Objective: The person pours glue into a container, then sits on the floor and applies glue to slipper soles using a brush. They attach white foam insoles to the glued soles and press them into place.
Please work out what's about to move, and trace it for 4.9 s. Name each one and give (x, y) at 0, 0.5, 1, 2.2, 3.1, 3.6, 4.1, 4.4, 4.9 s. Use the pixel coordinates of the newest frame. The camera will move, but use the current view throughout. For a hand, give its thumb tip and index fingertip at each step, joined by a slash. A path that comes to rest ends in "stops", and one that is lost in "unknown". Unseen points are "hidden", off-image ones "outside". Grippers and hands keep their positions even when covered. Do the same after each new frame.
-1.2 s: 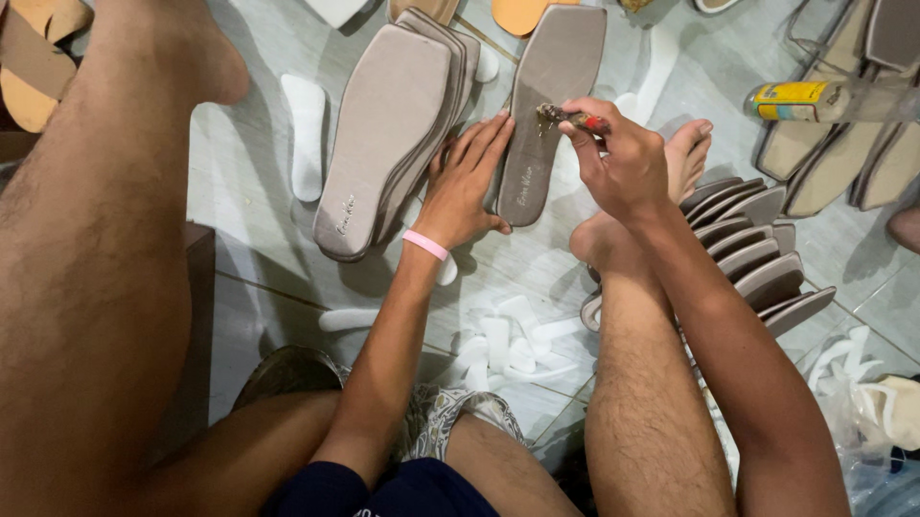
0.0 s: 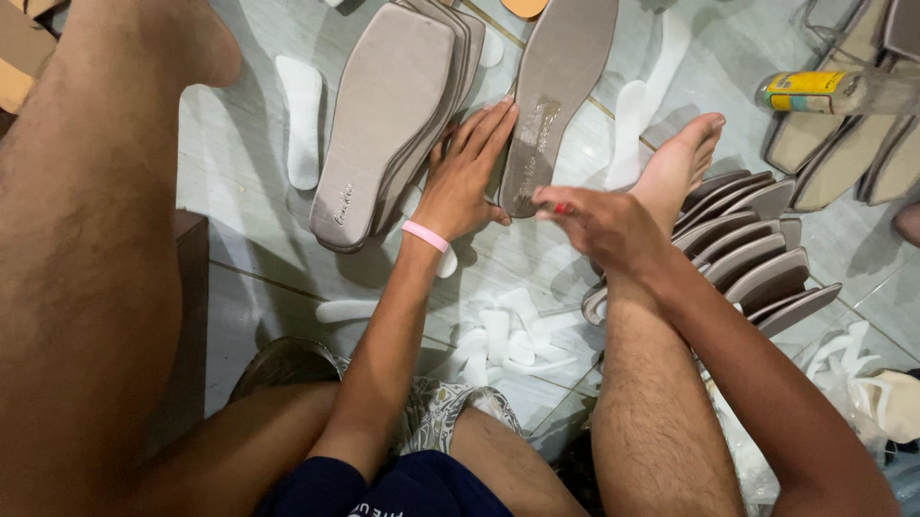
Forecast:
glue brush with red handle: (556, 210) (581, 113) (584, 122) (601, 108) (580, 175) (565, 197) (581, 116) (579, 139) (576, 157)
right hand: (544, 223)/(543, 194) (575, 121)/(579, 97) (577, 131)/(580, 108) (595, 114)/(601, 91) (575, 183)/(574, 165) (558, 209)/(557, 187) (571, 125)/(578, 103) (573, 145)/(571, 127) (573, 170)/(574, 149)

